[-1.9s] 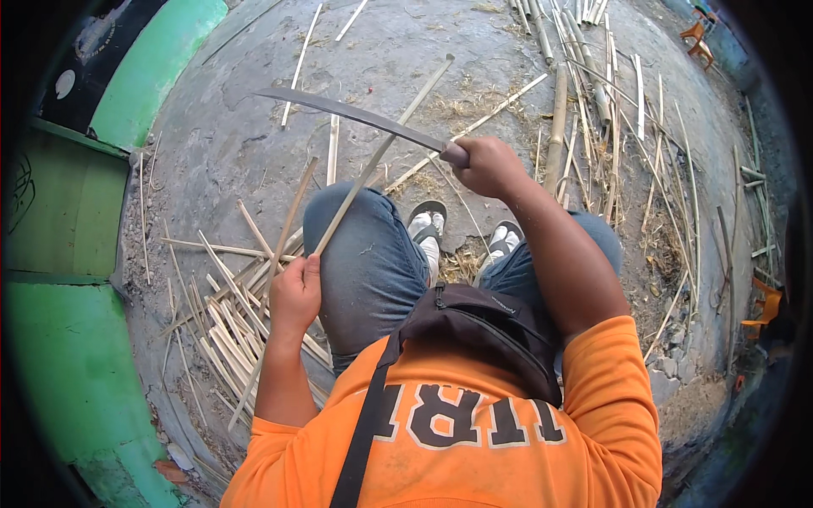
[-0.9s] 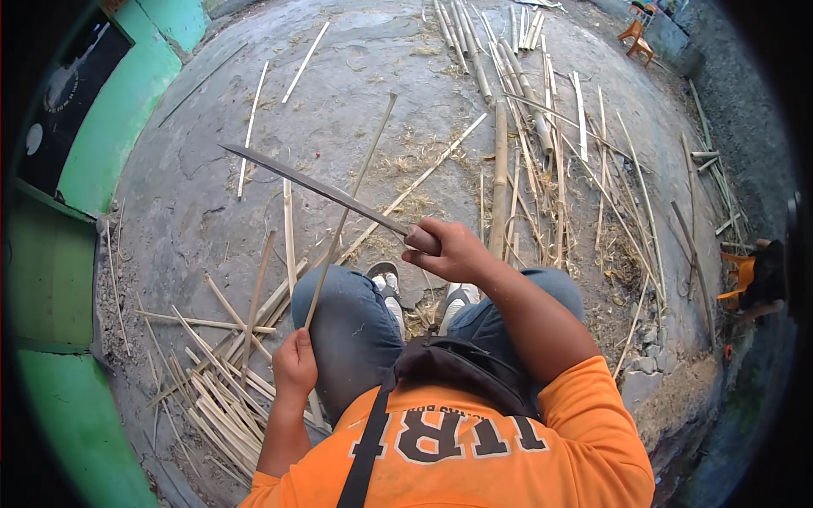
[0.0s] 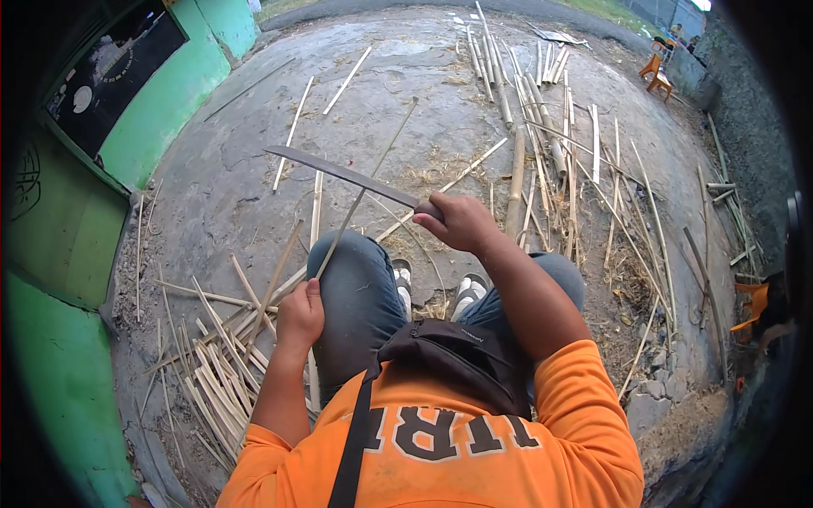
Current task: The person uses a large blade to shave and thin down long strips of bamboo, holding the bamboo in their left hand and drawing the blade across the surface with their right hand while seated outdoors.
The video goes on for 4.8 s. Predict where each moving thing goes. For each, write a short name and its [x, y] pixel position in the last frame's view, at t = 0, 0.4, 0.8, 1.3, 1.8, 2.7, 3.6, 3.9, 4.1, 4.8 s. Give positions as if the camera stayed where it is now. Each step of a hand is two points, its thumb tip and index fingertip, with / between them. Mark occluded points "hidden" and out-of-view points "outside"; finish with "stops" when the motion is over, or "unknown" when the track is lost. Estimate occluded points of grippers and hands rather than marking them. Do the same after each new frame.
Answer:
machete with wooden handle: [360, 180] [366, 166] [351, 202] [354, 212] [366, 181] [344, 216] [372, 170] [367, 179] [391, 152] [358, 211]
long thin bamboo strip: [334, 244] [331, 248] [331, 252] [330, 273] stops
left hand: [314, 277]/[314, 293] [314, 279]/[312, 295] [311, 282]/[305, 301] [313, 298]/[308, 318] stops
right hand: [415, 219]/[436, 211] [415, 210]/[437, 206] [417, 221]/[439, 217] [416, 229]/[436, 222] [419, 218]/[440, 212] [415, 230]/[439, 219] [440, 214]/[443, 211] [445, 207]/[453, 205] [449, 202]/[454, 200] [447, 225]/[448, 218]

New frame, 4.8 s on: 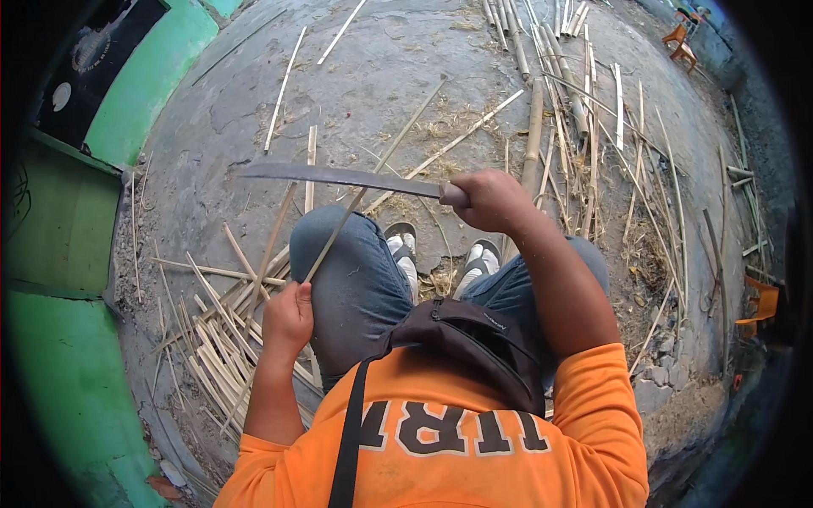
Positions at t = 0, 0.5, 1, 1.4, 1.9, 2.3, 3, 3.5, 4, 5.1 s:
machete with wooden handle: [356, 178] [384, 121] [394, 112] [404, 111] [358, 158] [382, 134] [352, 185] [367, 147] [428, 102] [450, 92]
right hand: [462, 196]/[464, 188] [462, 181]/[469, 176] [470, 172]/[472, 168] [477, 169]/[479, 165] [464, 181]/[468, 175] [467, 193]/[465, 186] [455, 194]/[459, 189] [459, 195]/[457, 188] [483, 174]/[480, 165] [495, 161]/[496, 153]

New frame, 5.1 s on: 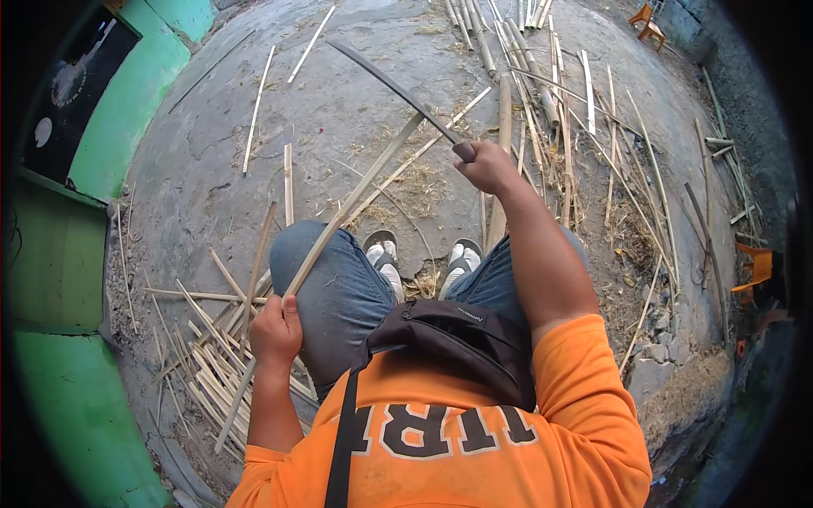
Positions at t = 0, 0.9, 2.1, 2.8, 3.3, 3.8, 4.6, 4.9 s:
machete with wooden handle: [406, 98] [342, 164] [323, 184] [337, 158] [354, 142] [320, 184] [321, 187] [338, 162]
right hand: [457, 160]/[458, 152] [441, 173]/[443, 168] [424, 194]/[425, 187] [420, 186]/[427, 182] [428, 183]/[426, 178] [422, 199]/[414, 194] [430, 194]/[423, 188] [434, 185]/[432, 180]

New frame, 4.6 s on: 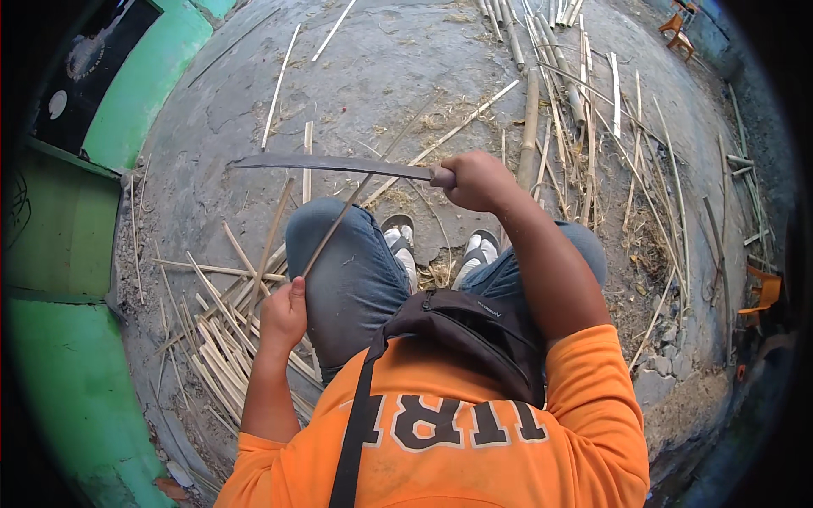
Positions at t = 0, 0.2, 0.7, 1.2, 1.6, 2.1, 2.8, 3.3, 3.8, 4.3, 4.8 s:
machete with wooden handle: [346, 164] [365, 141] [332, 181] [350, 140] [379, 113] [390, 103] [361, 131] [378, 113] [359, 133] [373, 119] [373, 112]
right hand: [456, 181]/[450, 174] [461, 172]/[460, 167] [418, 203]/[436, 186] [428, 179]/[448, 173] [442, 157]/[461, 158] [443, 153]/[463, 155] [428, 172]/[448, 170] [437, 162]/[457, 162] [427, 171]/[451, 165] [435, 164]/[458, 159] [431, 161]/[453, 157]

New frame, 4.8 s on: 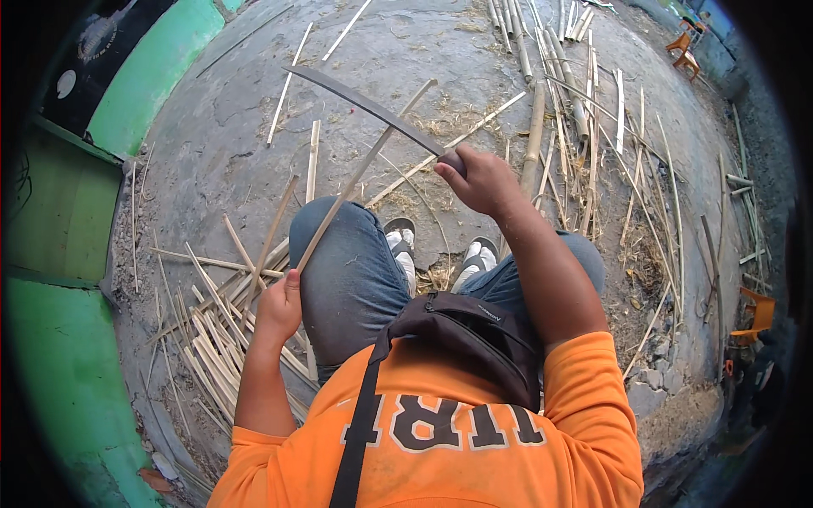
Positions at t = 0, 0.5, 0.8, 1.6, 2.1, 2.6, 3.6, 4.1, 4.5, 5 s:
machete with wooden handle: [384, 114] [400, 103] [350, 151] [421, 91] [351, 148] [416, 89] [375, 125] [363, 141] [395, 114] [391, 114]
right hand: [438, 166]/[459, 163] [449, 157]/[469, 156] [430, 181]/[452, 173] [457, 148]/[472, 151] [437, 174]/[447, 183] [483, 131]/[471, 153] [456, 147]/[451, 164] [450, 150]/[446, 176] [463, 147]/[461, 169] [458, 160]/[477, 160]

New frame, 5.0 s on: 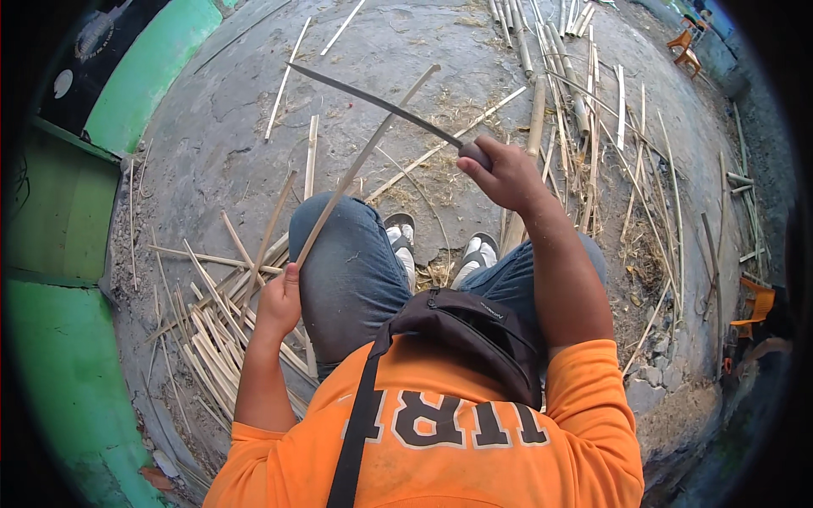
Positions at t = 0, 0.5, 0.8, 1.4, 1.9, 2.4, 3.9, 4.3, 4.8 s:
machete with wooden handle: [393, 109] [364, 152] [368, 140] [393, 121] [347, 158] [355, 147] [378, 122] [355, 145] [364, 135]
right hand: [461, 156]/[479, 157] [449, 179]/[464, 171] [446, 169]/[458, 170] [452, 159]/[462, 164] [428, 176]/[439, 177] [428, 170]/[439, 172] [446, 161]/[455, 163] [438, 171]/[446, 172] [438, 171]/[447, 171]

